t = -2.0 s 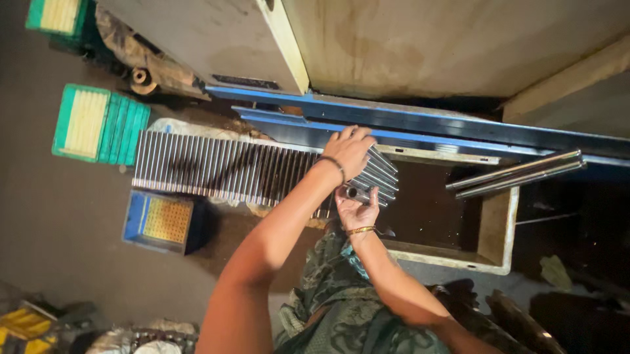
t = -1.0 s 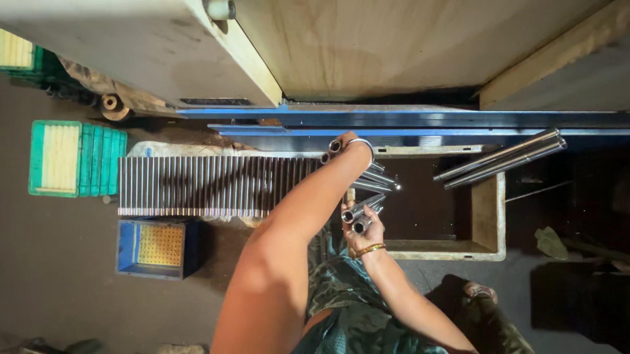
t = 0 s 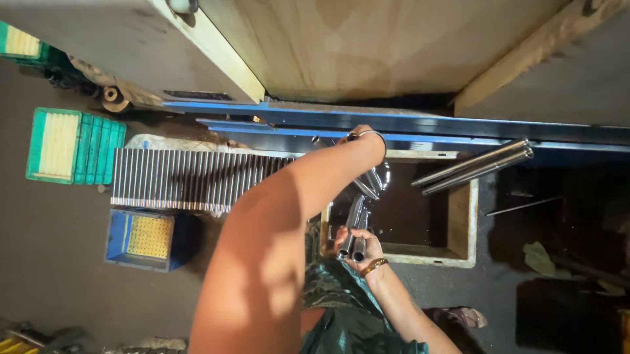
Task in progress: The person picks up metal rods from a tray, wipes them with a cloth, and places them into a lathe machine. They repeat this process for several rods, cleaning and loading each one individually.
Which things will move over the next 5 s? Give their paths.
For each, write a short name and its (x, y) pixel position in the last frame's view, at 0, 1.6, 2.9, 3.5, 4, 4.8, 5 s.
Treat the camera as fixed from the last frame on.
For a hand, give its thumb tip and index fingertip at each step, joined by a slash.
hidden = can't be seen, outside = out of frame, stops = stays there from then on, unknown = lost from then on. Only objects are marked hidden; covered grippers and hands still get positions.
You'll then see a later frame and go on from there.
pair of steel tubes: (355, 231) (364, 201) (182, 228) (185, 233) (192, 219) stops
pair of steel tubes: (368, 175) (205, 309) (191, 241) (191, 243) (190, 229) stops
left hand: (354, 167)/(357, 158) (241, 296)/(246, 293) (219, 234)/(222, 233) (208, 239)/(226, 232) (226, 260)/(235, 265) (233, 251)/(232, 247) (248, 228)/(251, 221)
right hand: (355, 232)/(346, 229) (381, 239)/(384, 224) (213, 231)/(205, 213) (224, 234)/(206, 220) (240, 222)/(234, 208) (344, 239)/(344, 235) (379, 216)/(373, 208)

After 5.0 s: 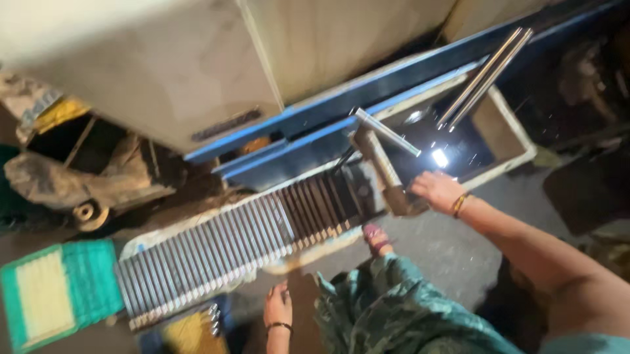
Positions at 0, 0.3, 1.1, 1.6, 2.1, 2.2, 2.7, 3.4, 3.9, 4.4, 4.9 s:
single steel tube: (387, 133) (387, 133) (376, 170) (387, 182) (404, 199) (414, 204) (434, 196) (276, 301) outside (227, 332) (232, 328)
pair of steel tubes: (485, 80) (445, 80) (466, 117) (473, 147) (466, 141) (472, 141) (494, 145) (325, 240) (233, 323) (232, 310) (222, 319)
left hand: (287, 291)/(285, 280) (325, 186)/(328, 170) (367, 201)/(363, 199) (397, 223)/(389, 234) (424, 216)/(420, 228) (434, 217)/(430, 231) (452, 197)/(446, 205) (333, 279)/(334, 279) (264, 311)/(273, 312) (255, 301)/(263, 301) (259, 300)/(268, 300)
right hand: (425, 195)/(412, 190) (449, 91)/(431, 80) (480, 109)/(477, 104) (510, 137)/(504, 128) (512, 134)/(500, 116) (520, 130)/(506, 112) (533, 142)/(523, 117) (374, 211)/(357, 191) (268, 285)/(260, 273) (261, 290)/(260, 280) (253, 297)/(245, 288)

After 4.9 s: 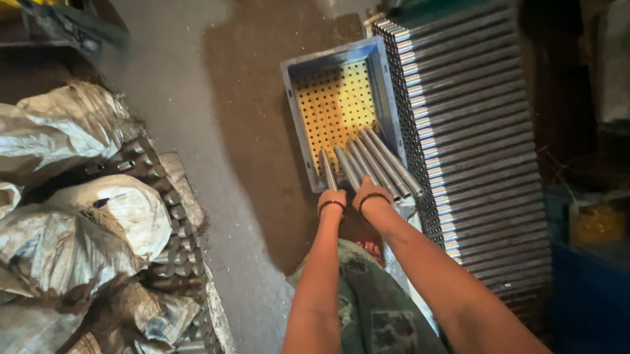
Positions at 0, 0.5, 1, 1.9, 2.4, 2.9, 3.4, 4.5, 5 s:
single steel tube: (329, 174) (331, 167) (337, 178) (363, 243) stops
pair of steel tubes: (353, 170) (351, 164) (354, 173) (373, 240) stops
left hand: (341, 191)/(337, 200) (344, 180)/(340, 193) (337, 195)/(335, 197) outside outside outside outside outside outside
right hand: (359, 197)/(370, 180) (349, 182)/(364, 170) (348, 198)/(374, 180) outside outside outside outside outside outside

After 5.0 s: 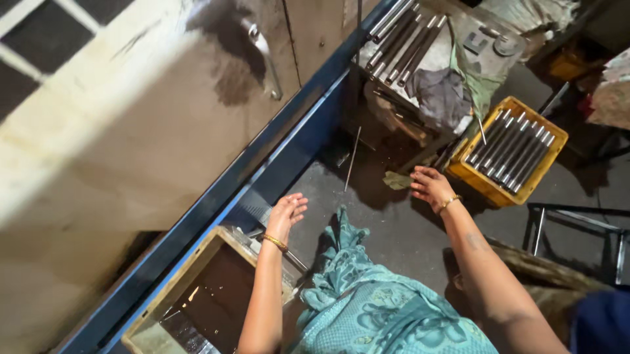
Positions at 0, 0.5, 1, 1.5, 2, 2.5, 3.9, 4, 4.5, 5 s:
grey cloth rag: (440, 96) (440, 96) (424, 91) (422, 91) (443, 18) (349, 91) (293, 179) (302, 177) (297, 185) (303, 198)
left hand: (294, 203)/(299, 198) (297, 169)/(298, 164) (329, 173)/(322, 170) (337, 177)/(327, 174) (327, 176)/(317, 172) (313, 139)/(303, 116) (268, 171)/(274, 166) (269, 172)/(269, 163) (262, 177)/(266, 157) (264, 172)/(263, 168)
right hand: (417, 174)/(416, 168) (407, 106)/(412, 94) (419, 115)/(419, 91) (434, 84)/(432, 75) (470, 10)/(461, 11) (386, 95)/(358, 88) (276, 144)/(266, 130) (274, 143)/(259, 133) (260, 173)/(251, 145) (263, 172)/(241, 160)

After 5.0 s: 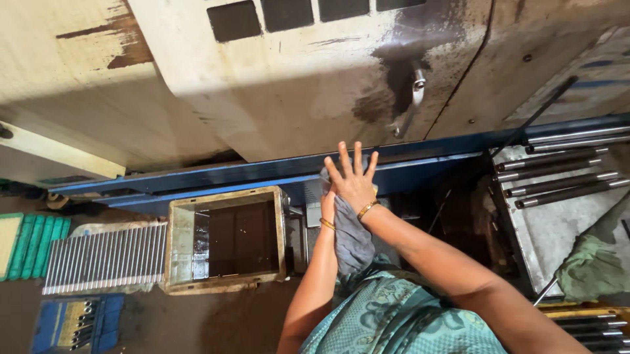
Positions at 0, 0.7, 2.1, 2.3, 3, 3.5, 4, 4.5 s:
grey cloth rag: (349, 224) (348, 197) (340, 178) (368, 207) (369, 194) (388, 171) (367, 199) (354, 192)
left hand: (338, 179)/(340, 174) (320, 165)/(331, 154) (314, 168)/(342, 154) (324, 177)/(368, 171) (372, 188)/(380, 174) (345, 184)/(364, 182) (380, 185)/(373, 173) (342, 172)/(364, 154)
right hand: (336, 179)/(328, 158) (343, 208)/(342, 197) (325, 209)/(324, 177) (354, 166)/(361, 169) (373, 175)/(371, 174) (398, 159)/(379, 159) (383, 174)/(372, 174) (337, 214)/(335, 195)

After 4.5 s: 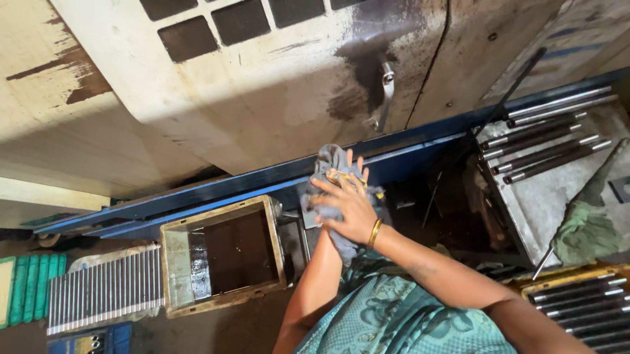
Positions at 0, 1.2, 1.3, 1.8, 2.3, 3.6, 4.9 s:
grey cloth rag: (340, 192) (358, 211) (352, 199) (358, 199) (367, 216) (413, 202) (597, 209)
left hand: (325, 173)/(346, 151) (289, 177)/(317, 165) (312, 181)/(319, 168) (345, 185)/(347, 180) (343, 186)/(357, 183) (402, 178)/(415, 193) (361, 109)/(355, 115)
right hand: (324, 216)/(321, 198) (349, 203)/(354, 193) (355, 186)/(350, 185) (347, 211)/(345, 201) (344, 204)/(340, 169) (411, 180)/(412, 179) (552, 209)/(582, 192)

